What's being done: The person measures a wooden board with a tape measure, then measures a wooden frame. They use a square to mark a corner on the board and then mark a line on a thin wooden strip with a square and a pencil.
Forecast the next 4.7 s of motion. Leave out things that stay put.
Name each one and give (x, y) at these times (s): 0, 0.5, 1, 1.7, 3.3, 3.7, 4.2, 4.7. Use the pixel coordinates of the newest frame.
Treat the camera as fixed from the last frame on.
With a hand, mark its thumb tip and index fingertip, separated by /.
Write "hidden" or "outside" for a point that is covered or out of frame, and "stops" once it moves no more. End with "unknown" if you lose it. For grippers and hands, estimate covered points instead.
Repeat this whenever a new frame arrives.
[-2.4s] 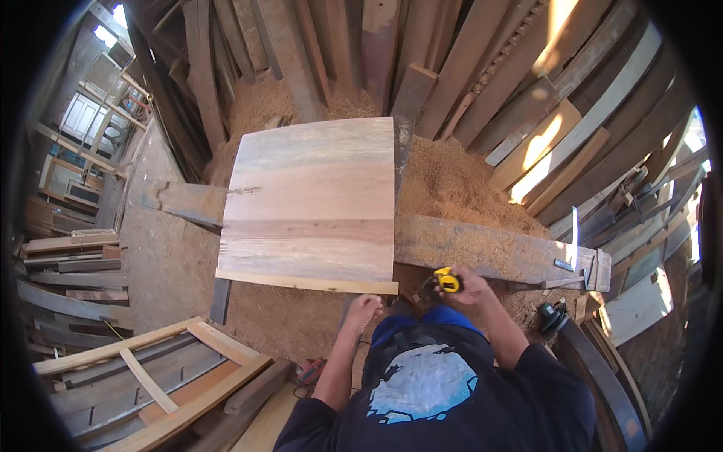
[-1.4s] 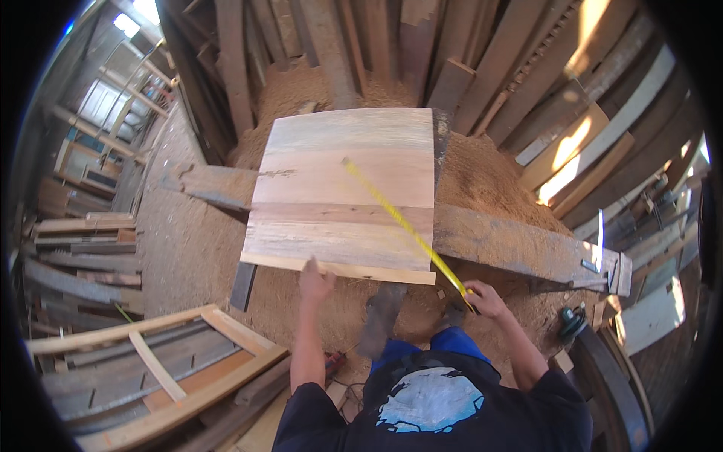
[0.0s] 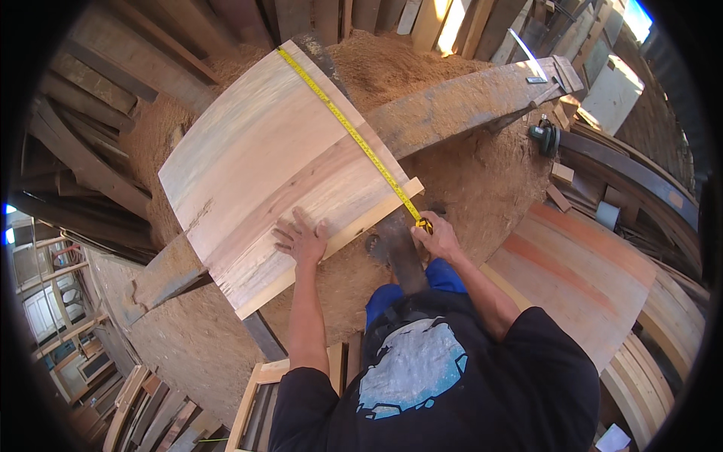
yellow tape measure: (425, 226) (424, 225) (422, 225) (349, 270) (298, 305) (297, 305) (335, 255) (385, 197)
right hand: (415, 230)/(423, 216) (414, 228)/(422, 213) (412, 230)/(418, 215) (342, 270)/(349, 260) (291, 309)/(305, 294) (291, 309)/(304, 294) (324, 259)/(334, 248) (375, 201)/(388, 193)

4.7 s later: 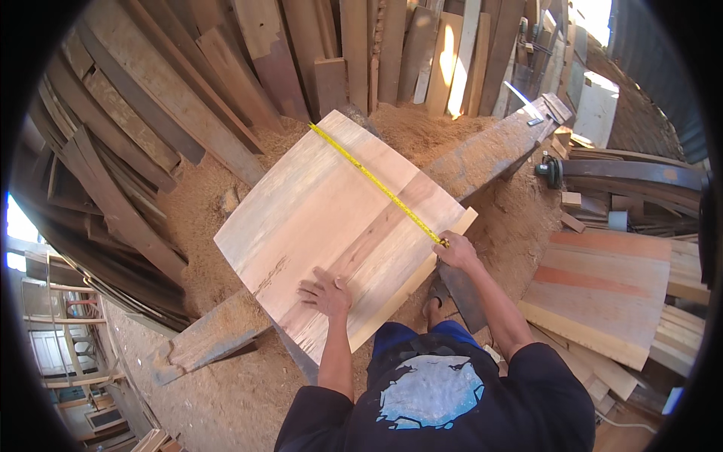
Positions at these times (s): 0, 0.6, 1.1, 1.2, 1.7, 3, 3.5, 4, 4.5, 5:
yellow tape measure: (444, 243) (469, 237) (477, 241) (481, 244) (478, 239) (501, 157) (481, 151) stops
wide wooden panel with pale edge strip: (339, 232) (339, 232) (339, 232) (339, 232) (339, 232) (339, 232) (337, 232) (337, 248) (344, 265) (308, 198)
left hand: (340, 280)/(315, 270) (331, 279)/(306, 272) (317, 157)/(306, 143) (319, 147)/(308, 133) (317, 132)/(310, 125) (390, 273)/(372, 248) (393, 270)/(374, 246) (380, 340)/(375, 313) (341, 368)/(358, 331) (197, 298)/(193, 269)
right hand: (436, 248)/(443, 241) (461, 248)/(464, 240) (472, 262)/(474, 252) (474, 264)/(476, 255) (471, 263)/(474, 254) (489, 165)/(501, 160) (455, 211)/(457, 216) (467, 249)/(470, 257) (478, 267)/(480, 274) (532, 168)/(495, 187)

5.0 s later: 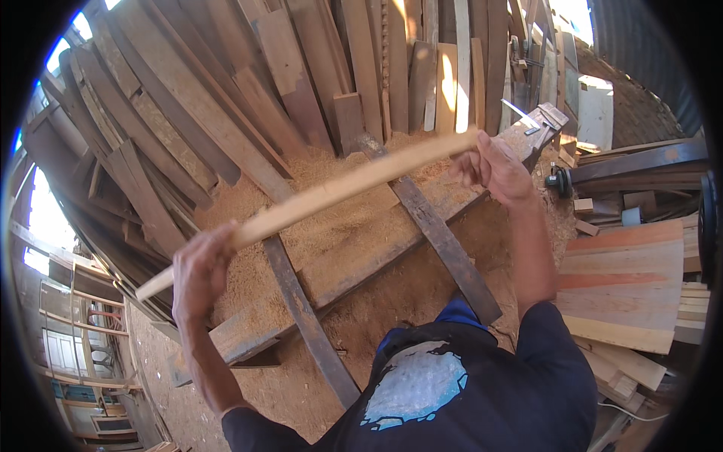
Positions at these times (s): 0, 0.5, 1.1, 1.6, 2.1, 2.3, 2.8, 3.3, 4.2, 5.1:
wide wooden panel with pale edge strip: (322, 198) (287, 144) (283, 132) (289, 131) (279, 134) (287, 137) (271, 146) (300, 147) (327, 231) (338, 243)
dark grey support plank: (435, 232) (435, 232) (427, 220) (430, 220) (473, 293) stops
left hand: (229, 250)/(231, 223) (216, 143)/(198, 117) (208, 100)/(201, 95) (208, 96)/(202, 97) (202, 105)/(196, 110) (206, 107)/(199, 106) (183, 192)/(165, 196) (203, 230)/(209, 224) (256, 275)/(255, 280) (268, 298)/(264, 296)
right hand: (476, 136)/(456, 160) (451, 255)/(459, 251) (454, 289)/(474, 271) (452, 288)/(474, 273) (440, 236)/(448, 232) (411, 139)/(423, 121) (390, 63)/(388, 64) (416, 105)/(409, 116) (414, 175)/(416, 170) (416, 180)/(424, 179)

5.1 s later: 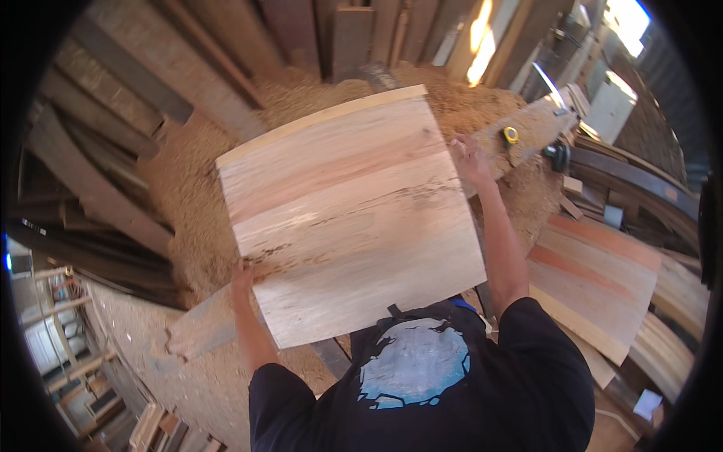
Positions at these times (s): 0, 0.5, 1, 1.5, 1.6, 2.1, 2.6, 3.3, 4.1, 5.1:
wide wooden panel with pale edge strip: (350, 215) (363, 213) (356, 212) (388, 248) (393, 253) (374, 192) (372, 185) (388, 221) (359, 204) (369, 211)
left hand: (249, 262)/(243, 257) (307, 318)/(278, 323) (326, 302)/(328, 297) (337, 347)/(329, 331) (327, 359)/(317, 342) (247, 348)/(248, 319) (219, 347)/(233, 325) (277, 345)/(278, 320) (335, 308)/(342, 306) (336, 309)/(331, 303)
right hand: (456, 147)/(461, 144) (478, 247)/(482, 248) (467, 249)/(469, 249) (524, 268)/(508, 268) (553, 280)/(531, 269) (557, 288)/(549, 240) (565, 296)/(551, 244) (533, 267)/(516, 259) (501, 255)/(501, 254) (488, 245)/(484, 245)

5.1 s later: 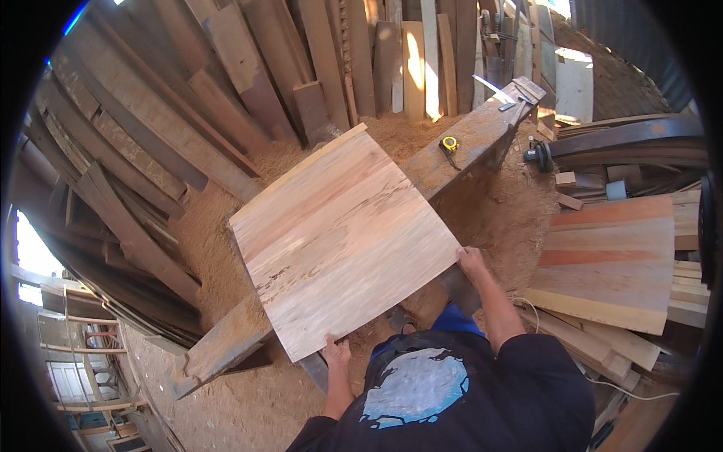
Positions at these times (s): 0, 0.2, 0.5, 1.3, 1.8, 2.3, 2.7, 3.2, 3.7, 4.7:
yellow tape measure: (448, 144) (448, 144) (448, 144) (448, 144) (445, 160) (395, 304) (363, 421) outside outside outside
left hand: (327, 334)/(324, 331) (329, 337)/(328, 334) (337, 337)/(342, 337) (413, 291)/(391, 275) (418, 287)/(396, 270) (397, 304)/(398, 293) (375, 395)/(363, 388) (356, 428)/(341, 431) outside outside
right hand: (459, 249)/(458, 252) (464, 254)/(465, 256) (462, 255)/(464, 255) (451, 150)/(462, 135) (445, 164)/(448, 158) (399, 296)/(388, 284) (359, 397)/(353, 394) (349, 433)/(353, 427) outside outside

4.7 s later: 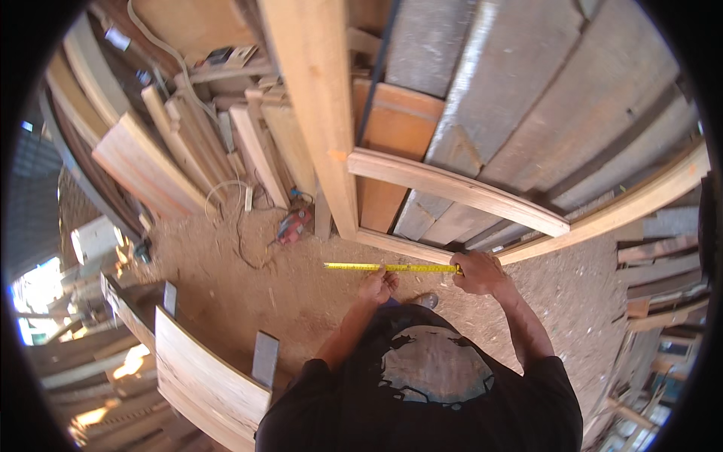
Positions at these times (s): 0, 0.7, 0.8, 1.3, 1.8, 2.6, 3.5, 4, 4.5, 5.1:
yellow tape measure: (461, 269) (431, 140) (419, 144) (400, 140) (368, 145) (356, 139) (348, 144) (351, 143) (357, 162) (444, 269)
left hand: (380, 264)/(383, 267) (359, 265)/(365, 263) (377, 276)/(381, 274) (401, 306)/(403, 306) (394, 329)/(397, 330) (400, 331)/(404, 330) (395, 335)/(396, 334) (398, 334)/(399, 333) (385, 338)/(389, 339) (264, 375)/(252, 384)
right hand: (459, 278)/(459, 266) (441, 148)/(430, 134) (427, 150)/(418, 137) (401, 141)/(400, 126) (368, 142)/(369, 132) (354, 135)/(349, 127) (348, 141)/(345, 132) (349, 139)/(347, 132) (352, 157)/(355, 150) (422, 276)/(432, 268)

